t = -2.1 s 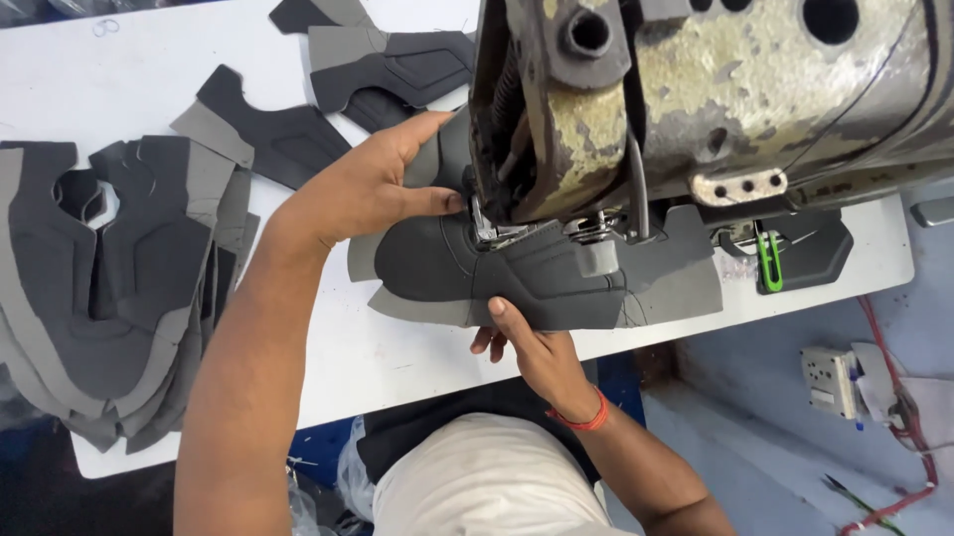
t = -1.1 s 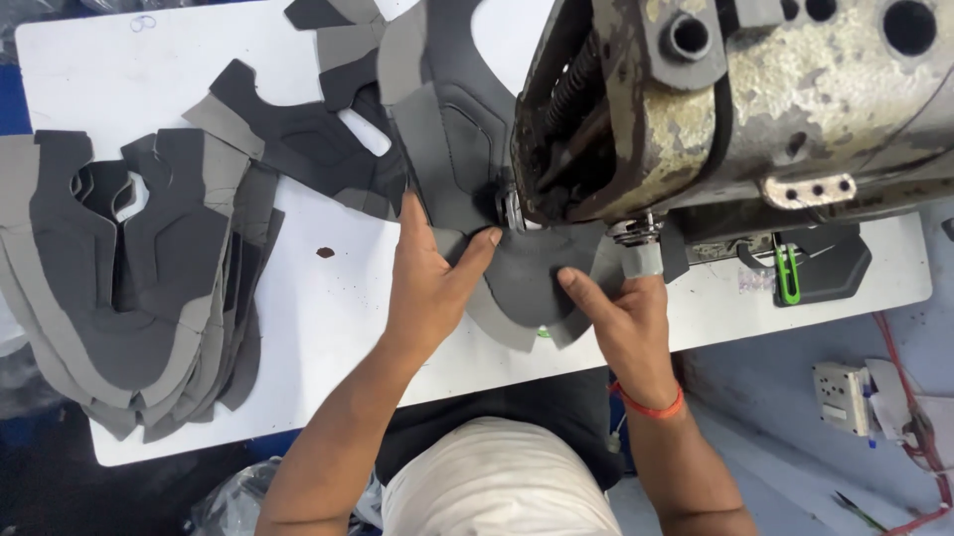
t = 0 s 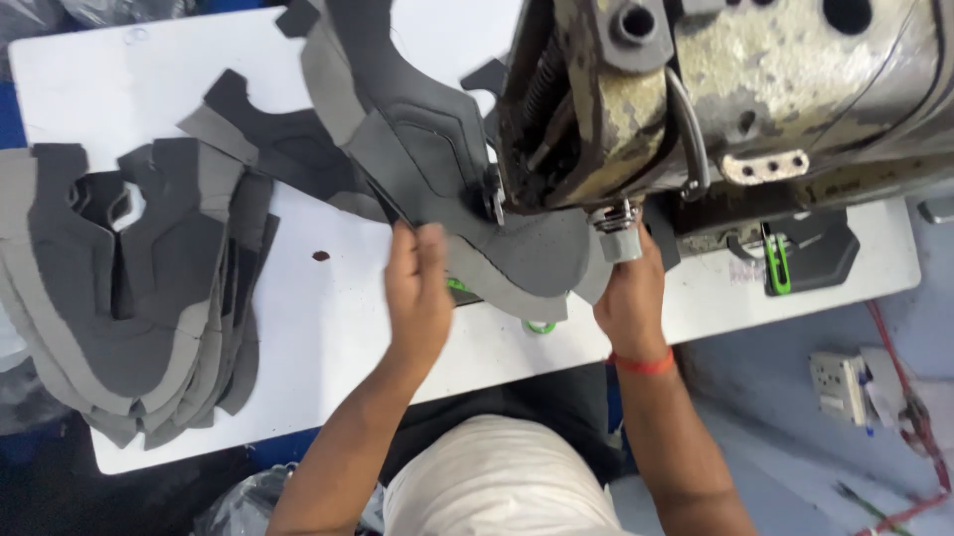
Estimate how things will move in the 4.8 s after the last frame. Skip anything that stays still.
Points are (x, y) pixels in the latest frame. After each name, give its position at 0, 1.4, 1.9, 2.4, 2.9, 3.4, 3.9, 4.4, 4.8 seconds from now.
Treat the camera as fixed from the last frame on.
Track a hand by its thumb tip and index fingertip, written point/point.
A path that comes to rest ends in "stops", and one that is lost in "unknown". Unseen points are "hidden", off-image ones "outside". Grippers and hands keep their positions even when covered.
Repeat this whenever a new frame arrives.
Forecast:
green-handled scissors: (510, 311) (401, 447) (374, 404) (438, 396) (512, 309) (520, 307) stops
black and grey shoe upper: (470, 201) (440, 257) (440, 257) (440, 257) (440, 257) (438, 246) (439, 235) (438, 206) (417, 181)
black and grey shoe upper: (298, 22) (246, 276) (269, 275) (133, 260) (349, 96) stops
left hand: (437, 247)/(437, 243) (252, 351)/(214, 315) (272, 357)/(240, 320) (162, 356)/(132, 327) (467, 375)/(469, 373) (472, 252)/(476, 254) (470, 253)/(477, 256) (474, 214)/(483, 220) (472, 198)/(471, 192)
right hand: (619, 226)/(601, 209) (498, 511)/(460, 489) (493, 418)/(444, 474) (472, 475)/(486, 441) (549, 341)/(554, 309) (567, 269)/(550, 247) (566, 275)/(540, 249) (598, 226)/(559, 204) (584, 257)/(589, 230)

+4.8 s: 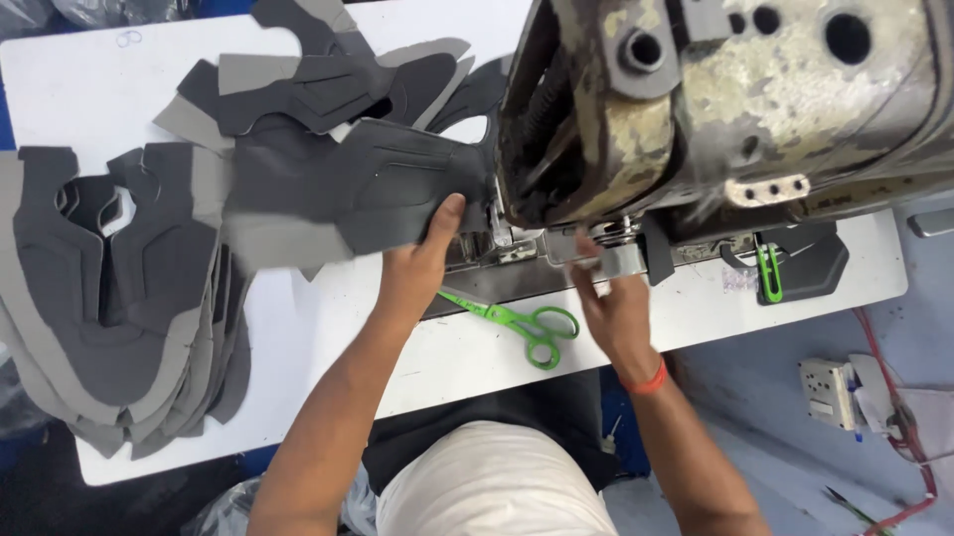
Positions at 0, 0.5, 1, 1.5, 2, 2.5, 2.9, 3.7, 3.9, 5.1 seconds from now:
black and grey shoe upper: (104, 290) (104, 290) (104, 290) (104, 290) (104, 290) (104, 290) (104, 290) (104, 290) (104, 290) (158, 368)
small black fabric panel: hidden hidden hidden hidden hidden hidden hidden (685, 220) (667, 259) (405, 430)
left hand: (457, 205)/(458, 198) (460, 328)/(460, 319) (476, 358)/(471, 349) (477, 360)/(473, 350) (475, 359)/(472, 351) (478, 359)/(474, 349) (477, 358)/(474, 349) (467, 362)/(465, 352) (404, 354)/(403, 346) (88, 458)/(69, 438)
right hand: (572, 265)/(577, 237) (577, 279)/(568, 266) (545, 188)/(536, 145) (571, 203)/(563, 179) (641, 132)/(594, 118) (647, 144)/(636, 119) (646, 142)/(636, 116) (696, 215)/(707, 206) (712, 259)/(738, 229) (443, 462)/(430, 446)

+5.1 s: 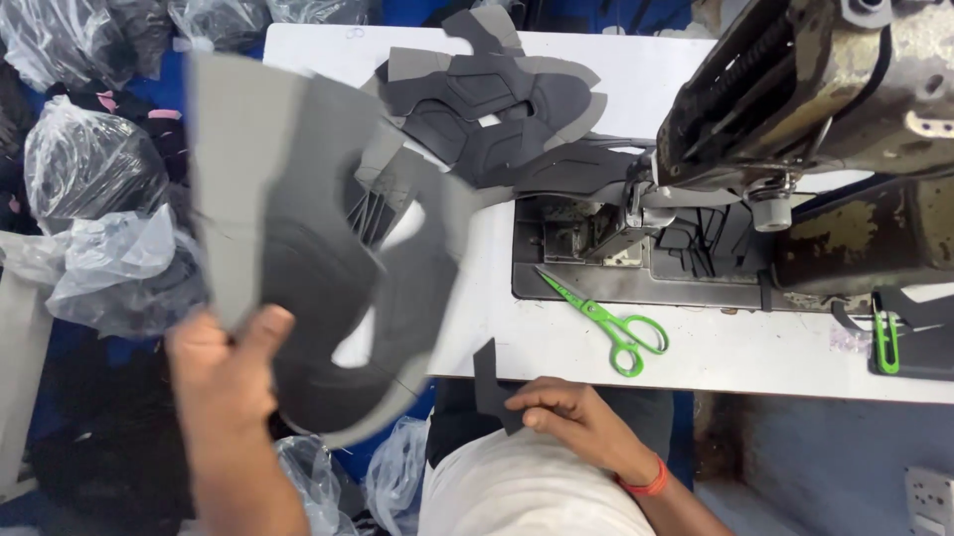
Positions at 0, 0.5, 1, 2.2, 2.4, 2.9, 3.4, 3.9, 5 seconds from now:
black and grey shoe upper: (335, 268) (652, 331) (645, 319) (631, 308) (610, 321) (595, 320) (593, 323) (594, 325) (635, 327)
small black fabric panel: (495, 387) (738, 360) (677, 305) (618, 317) (573, 313) (560, 312) (566, 318) (566, 318) (571, 303)
left hand: (285, 314)/(271, 298) (598, 337)/(599, 311) (615, 321)/(619, 315) (610, 343)/(605, 332) (570, 342)/(570, 326) (561, 336)/(548, 323) (573, 350)/(558, 327) (573, 349)/(560, 323) (607, 354)/(602, 347)
right hand: (527, 421)/(513, 410) (734, 365)/(717, 361) (680, 373)/(689, 340) (639, 372)/(646, 344) (650, 360)/(633, 329) (598, 378)/(602, 332) (599, 375)/(602, 337) (596, 376)/(601, 342) (674, 382)/(687, 350)

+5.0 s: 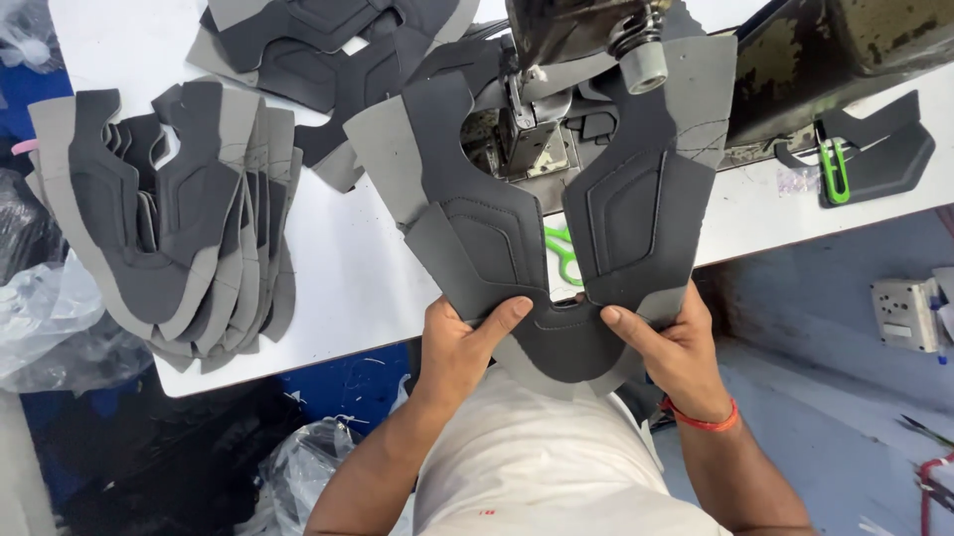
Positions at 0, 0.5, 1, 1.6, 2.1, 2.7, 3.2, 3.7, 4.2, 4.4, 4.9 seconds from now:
black and grey shoe upper: (559, 261) (557, 261) (557, 264) (559, 266) (537, 268) (566, 268) (572, 273) (573, 277) (567, 252) (565, 241) (560, 217)
small black fabric panel: (477, 256) (475, 254) (478, 256) (480, 262) (495, 268) (541, 279) (553, 276) (561, 280) (561, 260) (559, 248) (554, 214)
left hand: (525, 303)/(524, 293) (526, 302)/(525, 292) (529, 303)/(526, 289) (532, 308)/(528, 292) (536, 320)/(535, 298) (568, 339)/(563, 315) (529, 274)/(525, 254) (529, 258)/(529, 262) (526, 228)/(524, 239) (525, 222)/(509, 246) (522, 181)/(511, 208)
right hand: (610, 311)/(618, 273) (607, 309)/(615, 273) (607, 310)/(615, 270) (611, 310)/(628, 256) (572, 310)/(565, 266) (593, 329)/(606, 248) (598, 329)/(618, 249) (600, 334)/(623, 258) (600, 321)/(622, 240) (600, 314)/(620, 236) (599, 277)/(617, 195)

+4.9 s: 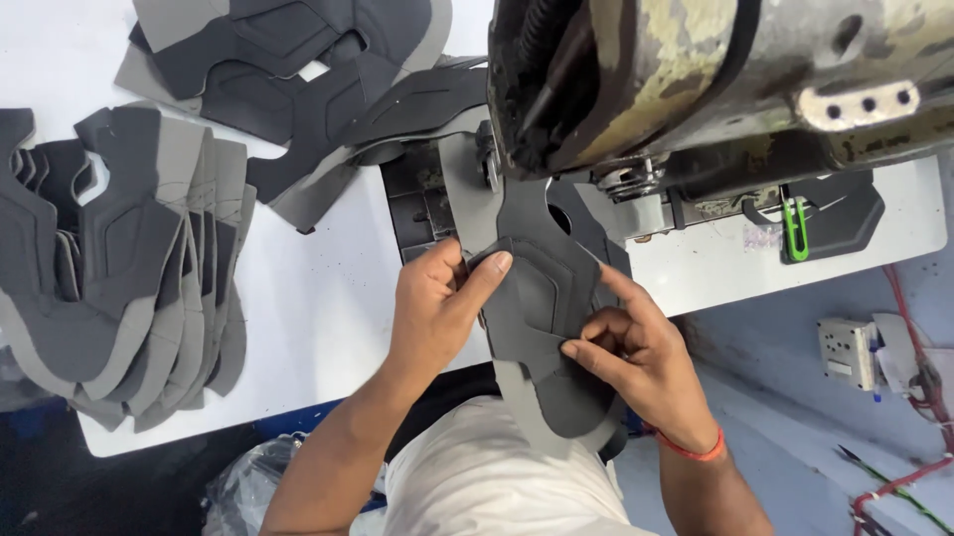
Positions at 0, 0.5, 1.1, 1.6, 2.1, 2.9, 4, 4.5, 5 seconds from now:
black and grey shoe upper: (540, 290) (536, 264) (545, 251) (539, 216) (533, 204) (492, 212) (478, 226) (473, 206) (485, 204)
small black fabric panel: (534, 286) (532, 249) (534, 236) (523, 202) (513, 185) (515, 194) (494, 188) (473, 136) (471, 120)
left hand: (504, 257)/(491, 280) (495, 212)/(489, 233) (513, 227)/(466, 165) (509, 255)/(458, 180) (495, 230)/(461, 167) (474, 170)/(499, 114) (481, 231)/(473, 119) (477, 192)/(479, 85) (480, 170)/(479, 84)
right hand: (574, 349)/(598, 267) (570, 315)/(589, 232) (572, 302)/(612, 195) (566, 262)/(583, 265) (559, 235)/(581, 233) (525, 236)/(544, 206) (547, 217)/(541, 227) (552, 196)/(546, 199) (592, 264)/(513, 297)

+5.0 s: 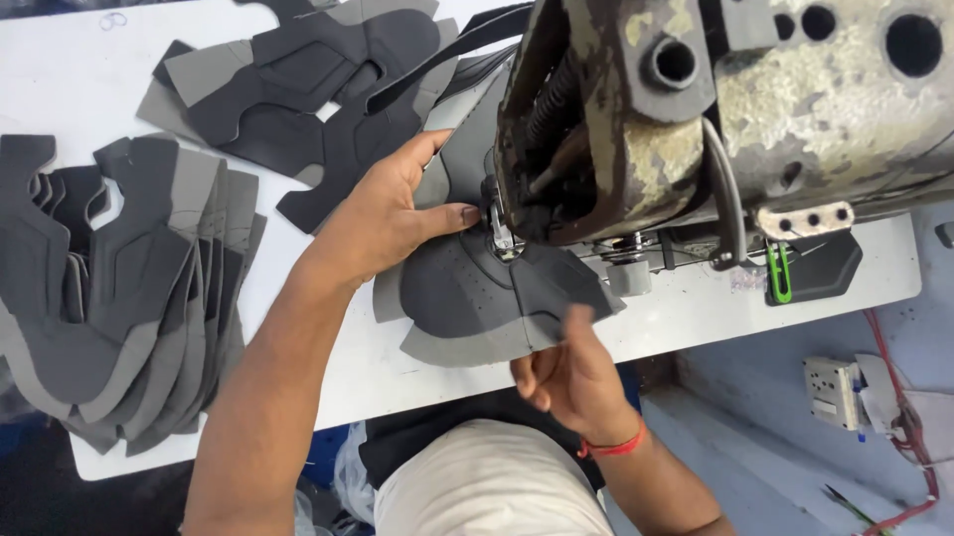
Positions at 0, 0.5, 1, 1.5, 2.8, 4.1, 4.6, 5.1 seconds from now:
green-handled scissors: (541, 362) (541, 362) (541, 362) (541, 362) (513, 332) (356, 444) (372, 400) (480, 319)
black and grey shoe upper: (373, 131) (373, 131) (373, 131) (373, 131) (285, 131) (257, 258) (292, 262) (221, 110)
black and grey shoe upper: (484, 253) (505, 270) (487, 247) (477, 224) (472, 266) stops
small black fabric panel: (470, 171) (467, 170) (458, 163) (434, 177) (419, 203) stops
left hand: (479, 221)/(478, 139) (475, 221)/(457, 139) (465, 226)/(463, 168) (478, 257)/(458, 199) (304, 130)/(216, 61) (283, 364)/(220, 329) (300, 352)/(248, 312) (331, 248)/(315, 252)
right hand: (587, 306)/(511, 338) (521, 317)/(504, 317) (572, 316)/(581, 341) (559, 291)/(577, 243) (544, 370)/(554, 346) (478, 495)/(419, 482) (421, 482)/(434, 460) (506, 349)/(531, 324)

